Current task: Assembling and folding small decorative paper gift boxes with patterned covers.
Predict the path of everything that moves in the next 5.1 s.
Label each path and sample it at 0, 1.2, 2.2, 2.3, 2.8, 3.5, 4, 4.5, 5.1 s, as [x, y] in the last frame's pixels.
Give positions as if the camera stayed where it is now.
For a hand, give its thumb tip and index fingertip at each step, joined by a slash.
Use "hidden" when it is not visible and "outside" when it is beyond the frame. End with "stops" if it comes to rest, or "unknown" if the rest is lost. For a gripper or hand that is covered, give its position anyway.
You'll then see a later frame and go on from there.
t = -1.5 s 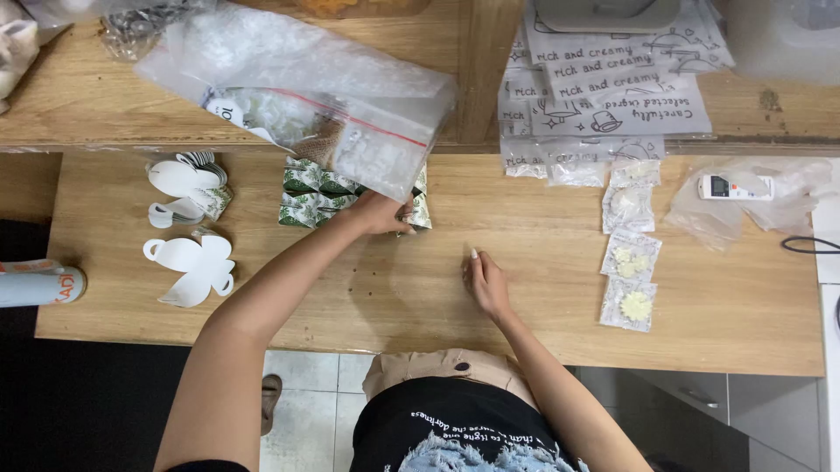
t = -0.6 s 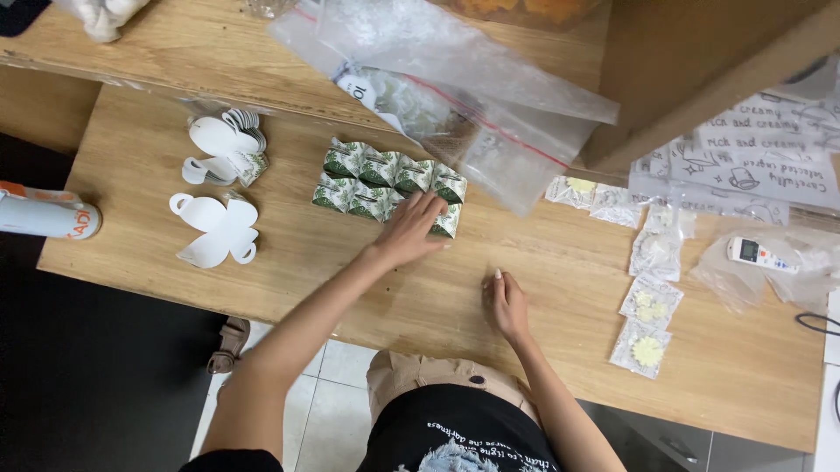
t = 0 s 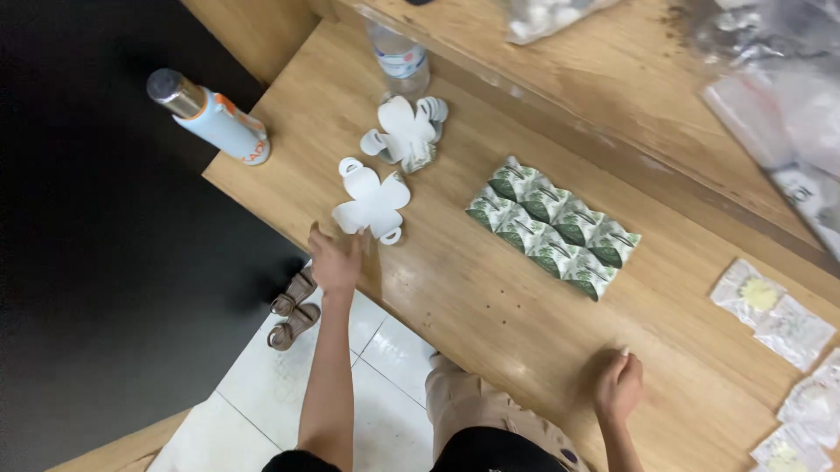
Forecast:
petal-shaped paper gift box, white inside and leaf-patterned outside: [373, 203] [377, 203] [372, 196] [371, 198] [573, 342] [625, 364] [649, 371] stops
petal-shaped paper gift box, white inside and leaf-patterned outside: hidden hidden hidden [353, 182] [373, 201] stops
printed clear packet with a pale yellow flower: [786, 455] [786, 455] [786, 455] [786, 455] [786, 455] [786, 455] outside [748, 467] [682, 432]
left hand: [362, 235]/[314, 222] [372, 245]/[353, 224] [385, 244]/[353, 222] [386, 243]/[348, 221] [416, 289]/[393, 259] [586, 371]/[573, 333] [599, 381]/[591, 345] [676, 418]/[671, 406] [616, 386]/[615, 396]
right hand: [624, 353]/[616, 357] [478, 277]/[479, 267] [402, 206]/[406, 211] [408, 208]/[409, 212] [651, 379]/[631, 376] [661, 445]/[646, 442] [706, 466]/outside [703, 450]/[702, 438] [686, 428]/[678, 423]

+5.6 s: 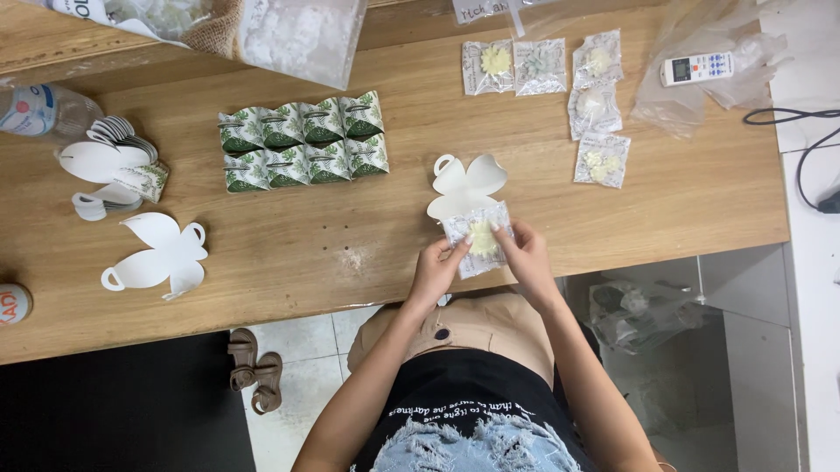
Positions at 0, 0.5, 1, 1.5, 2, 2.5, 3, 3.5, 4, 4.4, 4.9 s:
petal-shaped paper gift box, white inside and leaf-patterned outside: [466, 190] [456, 206] [452, 199] [452, 195] [451, 195] [463, 200] [464, 197] [460, 200] [460, 194] [463, 191] [467, 198]
printed clear packet with a pale yellow flower: [479, 239] [481, 198] [457, 207] [463, 194] [461, 192] [466, 197] [465, 194] [471, 192] hidden hidden hidden
left hand: [468, 241]/[473, 239] [444, 246]/[425, 207] [442, 244]/[428, 229] [444, 242]/[430, 232] [450, 244]/[435, 234] [443, 194]/[414, 177] [438, 200]/[431, 195] [463, 219]/[448, 181] [469, 215]/[458, 175] [472, 213]/[465, 176] [478, 223]/[471, 184]
right hand: [503, 223]/[494, 229] [484, 195]/[490, 186] [467, 201]/[479, 188] [476, 187]/[484, 176] [481, 184]/[492, 168] [513, 232]/[518, 229] [490, 201]/[502, 205] [484, 204]/[492, 191] [478, 208]/[477, 185] [477, 209]/[475, 194] [473, 213]/[472, 212]

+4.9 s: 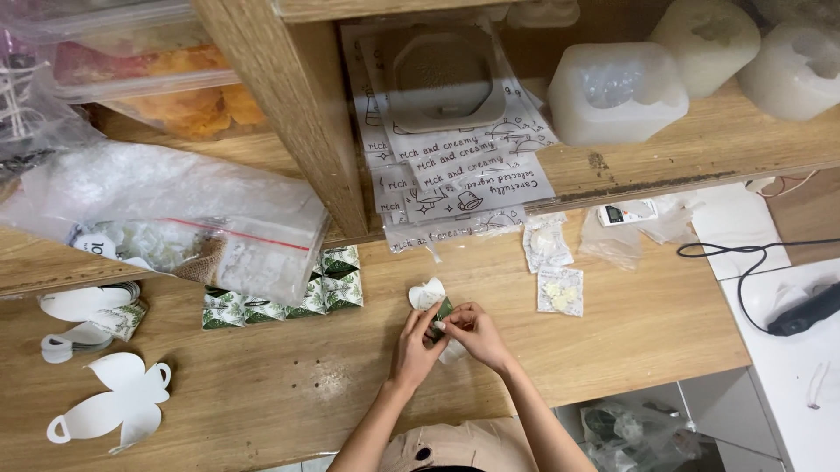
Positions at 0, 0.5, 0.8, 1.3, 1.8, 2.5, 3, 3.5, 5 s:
petal-shaped paper gift box, white inside and leaf-patterned outside: [438, 315] [448, 342] [448, 358] [433, 330] [431, 327] [431, 331] [421, 333] [428, 336] [437, 340]
left hand: [450, 338]/[441, 301] [437, 350]/[438, 339] [435, 348]/[433, 341] [420, 334]/[417, 333] [423, 332]/[418, 329] [423, 339]/[418, 328] [405, 353]/[381, 324] [414, 356]/[409, 324] [434, 352]/[427, 341]
right hand: [446, 326]/[445, 324] [455, 349]/[456, 345] [444, 350]/[445, 346] [439, 332]/[434, 326] [443, 333]/[441, 328] [439, 335]/[436, 329] [439, 338]/[439, 336] stops

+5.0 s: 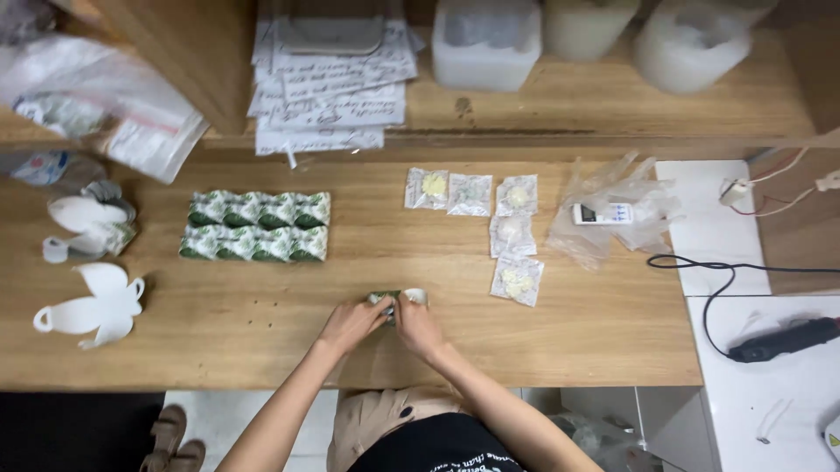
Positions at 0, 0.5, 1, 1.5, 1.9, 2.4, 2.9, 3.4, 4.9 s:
petal-shaped paper gift box, white inside and leaf-patterned outside: [391, 305] [396, 313] [427, 321] [428, 327] [424, 327] [426, 297] [447, 293] [446, 291] [454, 291]
left hand: [386, 316]/[383, 304] [397, 332]/[393, 307] [443, 304]/[442, 299] [446, 317]/[442, 310] [439, 319]/[438, 318] [452, 326]/[452, 326] [394, 303]/[391, 296] [424, 292]/[424, 279] [451, 305]/[440, 276]
right hand: [396, 303]/[400, 301] [401, 309]/[407, 306] [451, 317]/[447, 265] [451, 325]/[439, 274] [442, 325]/[428, 282] [452, 318]/[449, 290] [460, 301]/[458, 282] [459, 303]/[453, 287] [468, 290]/[470, 290]

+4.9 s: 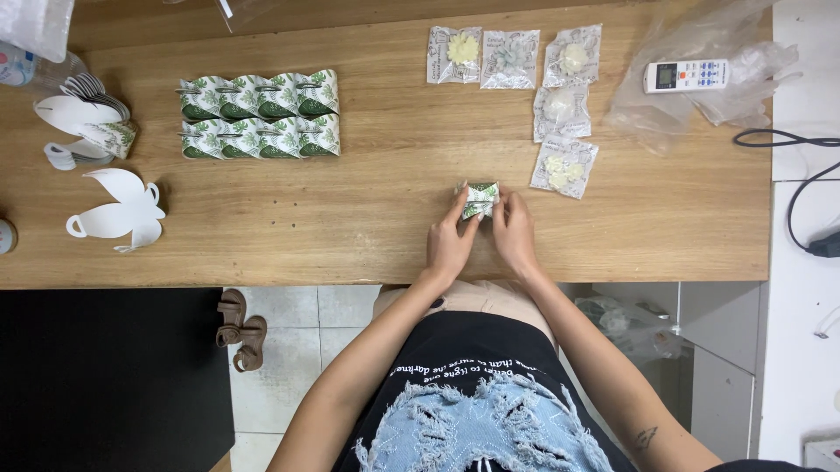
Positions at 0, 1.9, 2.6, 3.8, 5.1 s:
petal-shaped paper gift box, white inside and leaf-patterned outside: [480, 201] [460, 225] [277, 208] [205, 186] [201, 183]
petal-shaped paper gift box, white inside and leaf-patterned outside: [129, 210] [129, 210] [129, 210] [125, 222] [290, 218]
left hand: [478, 217]/[465, 185] outside/[342, 444] unknown
right hand: [498, 197]/[499, 197] [480, 230]/[481, 215] [297, 205]/[297, 195] [225, 184]/[226, 178] [314, 234]/[324, 219]

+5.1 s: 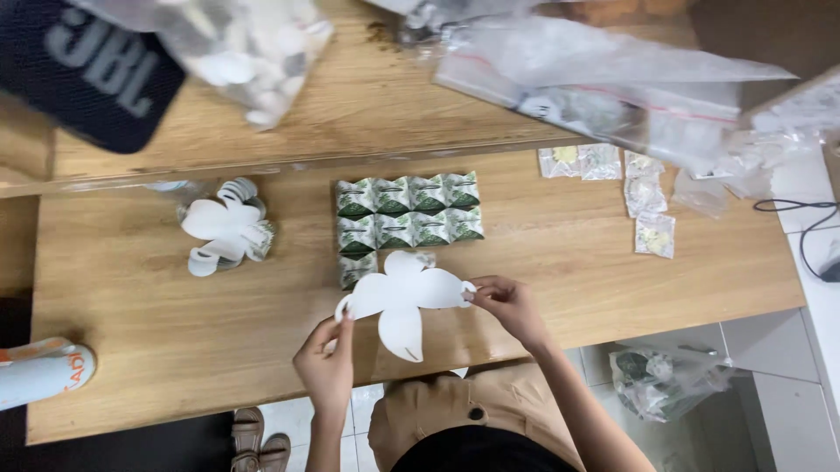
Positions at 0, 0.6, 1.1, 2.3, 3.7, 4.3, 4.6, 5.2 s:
petal-shaped paper gift box, white inside and leaf-patterned outside: [403, 295] [504, 273] [515, 260] [517, 259] [518, 272] [518, 244] [519, 242] [530, 246]
printed clear packet with pale yellow flower pieces: [655, 236] [620, 221] [605, 228] [529, 258] [527, 270] [528, 243] [529, 240] hidden
left hand: [343, 321]/[342, 316] [492, 301]/[473, 270] [554, 297]/[510, 271] [506, 277]/[488, 259] [512, 299]/[478, 284] [512, 249]/[502, 247] [514, 245]/[505, 244] [542, 261]/[541, 222]
right hand: [472, 298]/[469, 286] [605, 239]/[614, 234] [591, 231]/[600, 226] [530, 255]/[529, 233] [583, 302]/[583, 289] [551, 251]/[555, 252] [547, 248]/[558, 247] [559, 253]/[561, 230]

